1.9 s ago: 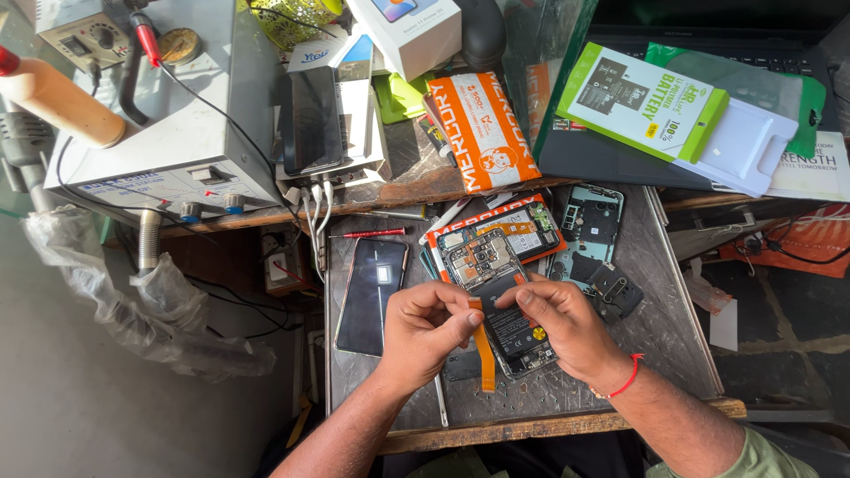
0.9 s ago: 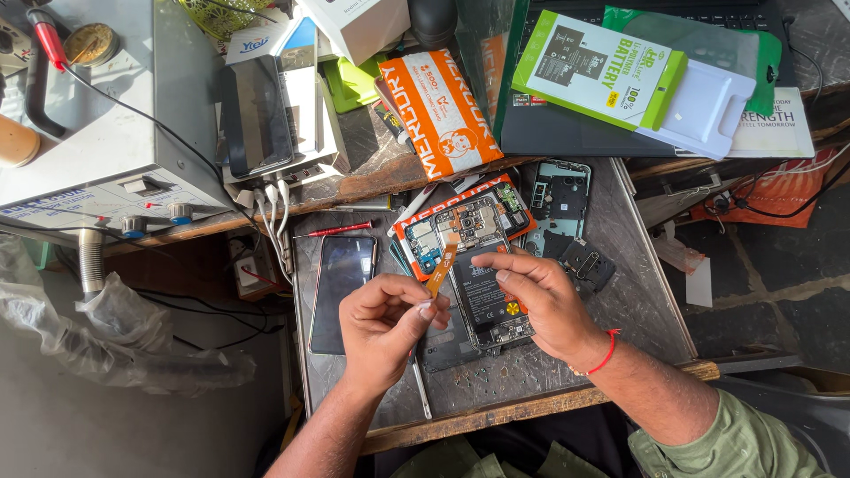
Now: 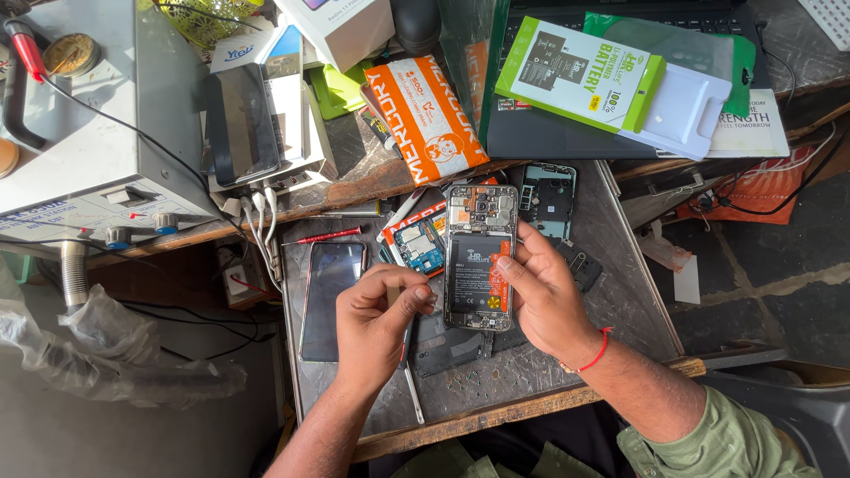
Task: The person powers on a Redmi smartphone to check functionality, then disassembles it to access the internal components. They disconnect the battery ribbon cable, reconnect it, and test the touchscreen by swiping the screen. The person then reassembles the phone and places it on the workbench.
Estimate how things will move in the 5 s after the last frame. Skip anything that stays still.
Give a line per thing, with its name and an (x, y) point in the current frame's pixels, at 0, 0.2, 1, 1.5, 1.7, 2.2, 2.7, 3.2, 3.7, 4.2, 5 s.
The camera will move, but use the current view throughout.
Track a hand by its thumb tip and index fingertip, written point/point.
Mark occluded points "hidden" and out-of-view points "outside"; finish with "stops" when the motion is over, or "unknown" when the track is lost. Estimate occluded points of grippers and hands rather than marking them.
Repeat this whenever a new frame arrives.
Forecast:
opened smartphone with exposed battery: (479, 258) (478, 261) (467, 274) stops
orange ribbon flex cable: (429, 300) (442, 304) (474, 335) (476, 341) (477, 341) (351, 282) (422, 331) (456, 344) (455, 343) (455, 348) (461, 354)
left hand: (421, 292)/(424, 287) (437, 303)/(435, 296) (464, 328)/(465, 318) (465, 331)/(468, 319) (463, 327)/(465, 317) (398, 288)/(390, 283) (417, 306)/(422, 306) (440, 325)/(448, 321) (443, 327)/(449, 325) (445, 327)/(450, 324) (441, 332)/(455, 334)
right hand: (501, 260)/(495, 215) (500, 263)/(492, 219) (485, 278)/(480, 232) stops

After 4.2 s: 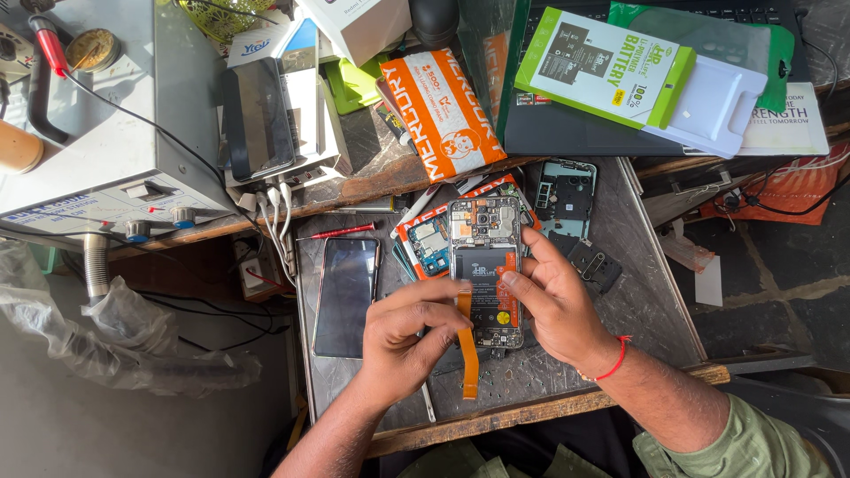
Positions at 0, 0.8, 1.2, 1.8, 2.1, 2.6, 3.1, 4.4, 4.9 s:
orange ribbon flex cable: (469, 349) (474, 355) (475, 355) (494, 288) (490, 284) (502, 294) (506, 297) stops
left hand: (459, 327)/(464, 325) (455, 332)/(469, 336) (458, 334)/(469, 338) (478, 321)/(462, 286) (478, 318)/(480, 303) (493, 325)/(495, 313) (500, 331)/(499, 316) (503, 334)/(500, 322) (507, 340)/(498, 326)
right hand: (506, 274)/(499, 229) (505, 276)/(498, 230) (506, 275)/(500, 231) (507, 281)/(500, 231) (521, 266)/(497, 234) (515, 264)/(493, 251) (514, 266)/(495, 257) (512, 266)/(494, 258) (516, 265)/(505, 261)

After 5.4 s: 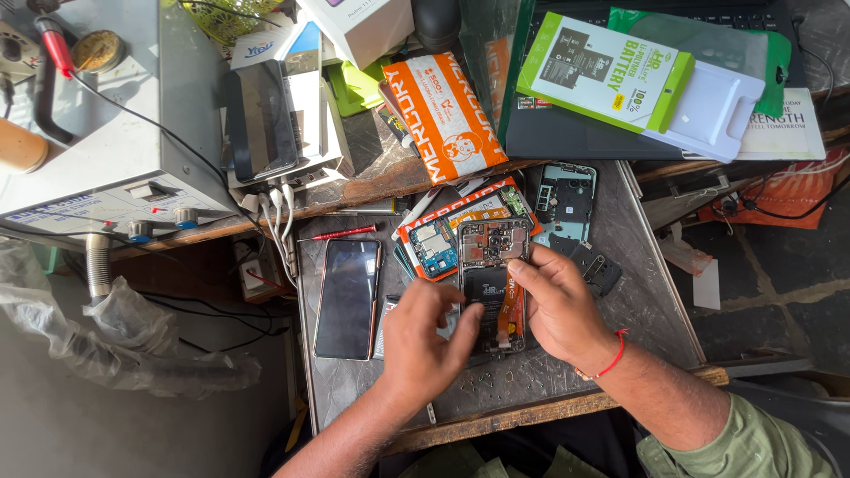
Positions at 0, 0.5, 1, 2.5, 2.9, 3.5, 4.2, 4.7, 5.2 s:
opened smartphone with exposed battery: (493, 285) (494, 301) (485, 297) (440, 286) (436, 276) (438, 286) (436, 281) (437, 279) (447, 285)
left hand: (478, 310)/(458, 299) (470, 306)/(444, 275) (456, 295)/(429, 267) (405, 309)/(461, 239) (389, 275)/(456, 259) (388, 284)/(467, 248) (393, 285)/(447, 247) (395, 281)/(447, 247) (406, 284)/(453, 249)
right hand: (517, 266)/(498, 257) (510, 270)/(489, 264) (511, 272)/(485, 262) (559, 285)/(520, 251) (477, 380)/(447, 328) (498, 292)/(498, 229) (466, 375)/(443, 314) (469, 368)/(451, 306) (461, 384)/(438, 318)

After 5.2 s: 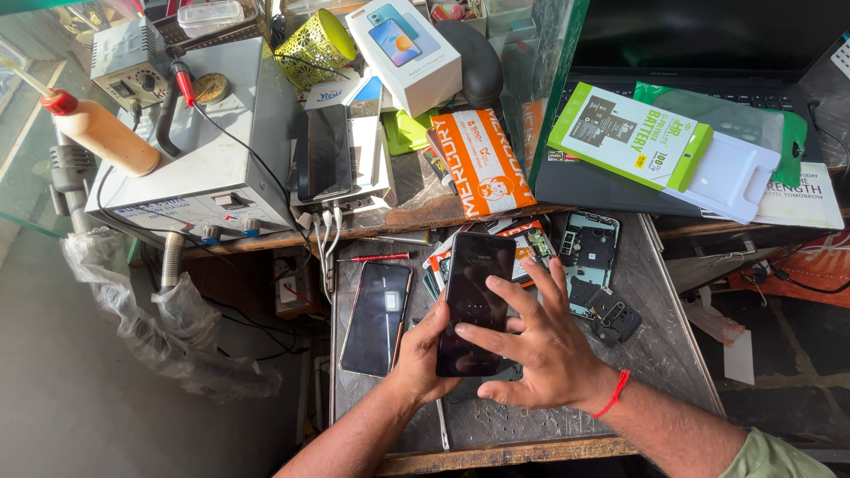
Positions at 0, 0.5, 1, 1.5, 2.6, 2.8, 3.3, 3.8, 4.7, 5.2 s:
opened smartphone with exposed battery: (475, 305) (462, 298) (464, 298) (463, 299) (464, 301) (464, 300) (461, 300) (459, 300) (472, 308) (474, 307)
left hand: (439, 299)/(483, 275) (425, 291)/(482, 269) (426, 293)/(482, 273) (426, 290)/(481, 268) (428, 294)/(475, 271) (426, 294)/(479, 270) (425, 294)/(481, 270) (422, 293)/(481, 271) (437, 304)/(489, 275) (437, 300)/(481, 280)
right hand: (482, 396)/(465, 334) (493, 404)/(476, 356) (486, 405)/(469, 359) (488, 402)/(471, 356) (486, 396)/(472, 349) (485, 403)/(469, 358) (492, 400)/(475, 356) (494, 408)/(485, 368) (520, 365)/(509, 327) (500, 381)/(489, 341)

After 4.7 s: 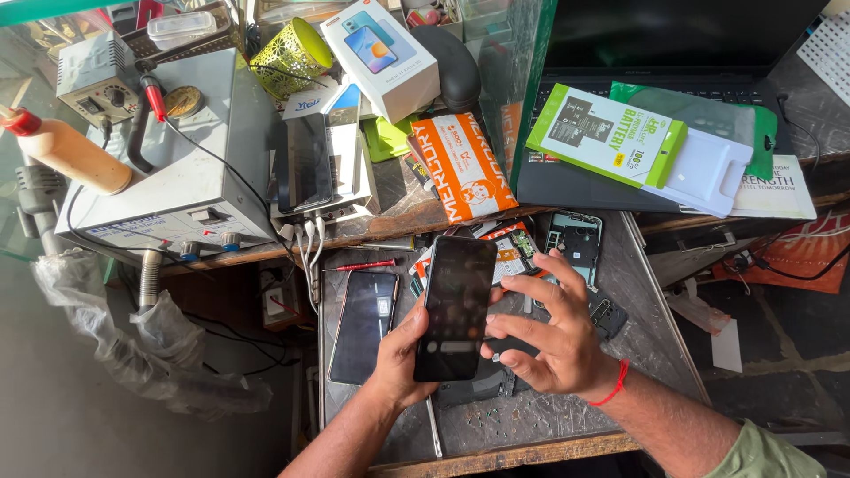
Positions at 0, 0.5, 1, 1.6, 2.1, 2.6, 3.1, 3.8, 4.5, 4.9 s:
opened smartphone with exposed battery: (456, 309) (459, 308) (451, 306) (456, 309) (460, 310) (458, 310) (472, 322) (465, 315) (463, 313) (459, 310)
left hand: (420, 308)/(472, 275) (421, 302)/(465, 280) (414, 300)/(464, 278) (418, 305)/(461, 282) (422, 307)/(473, 279) (422, 305)/(467, 279) (451, 319)/(491, 283) (437, 313)/(481, 286) (430, 307)/(471, 285) (426, 304)/(466, 279)
right hand: (505, 364)/(494, 327) (486, 382)/(474, 342) (491, 405)/(469, 360) (480, 414)/(451, 365) (480, 368)/(472, 298) (491, 424)/(471, 377) (495, 347)/(495, 268) (495, 390)/(476, 340) (483, 381)/(475, 342) (477, 410)/(456, 365)

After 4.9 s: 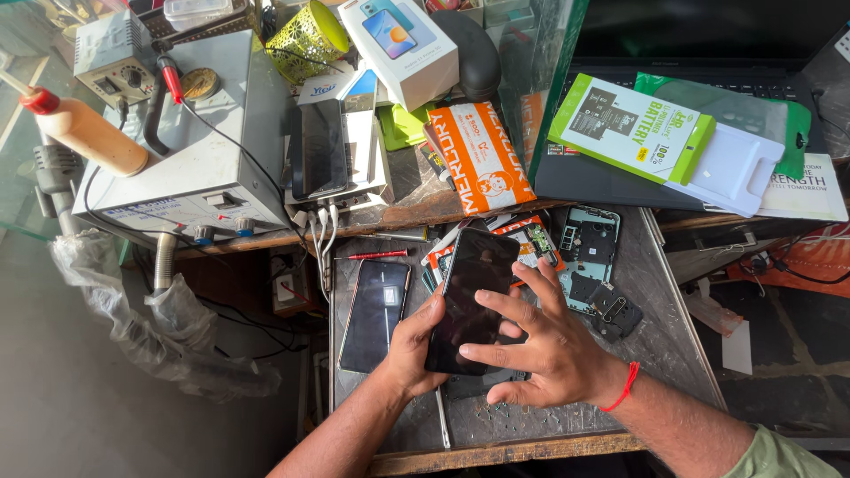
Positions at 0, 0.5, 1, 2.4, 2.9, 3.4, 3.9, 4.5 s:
opened smartphone with exposed battery: (471, 303) (468, 299) (466, 298) (474, 303) (480, 289) (504, 299) (505, 289) (502, 284)
orange ribbon flex cable: hidden hidden hidden hidden hidden (509, 321) (513, 304) (513, 301)
left hand: (438, 296)/(479, 271) (433, 295)/(474, 269) (434, 292)/(477, 269) (442, 301)/(487, 272) (485, 328)/(471, 264) (492, 337)/(456, 262) (482, 320)/(477, 276) (472, 301)/(476, 276)
right hand: (488, 404)/(467, 358) (498, 391)/(486, 350) (493, 402)/(479, 355) (493, 357)/(488, 317) (515, 316)/(497, 267) (526, 290)/(505, 274) (513, 294)/(505, 260) (511, 291)/(504, 254)

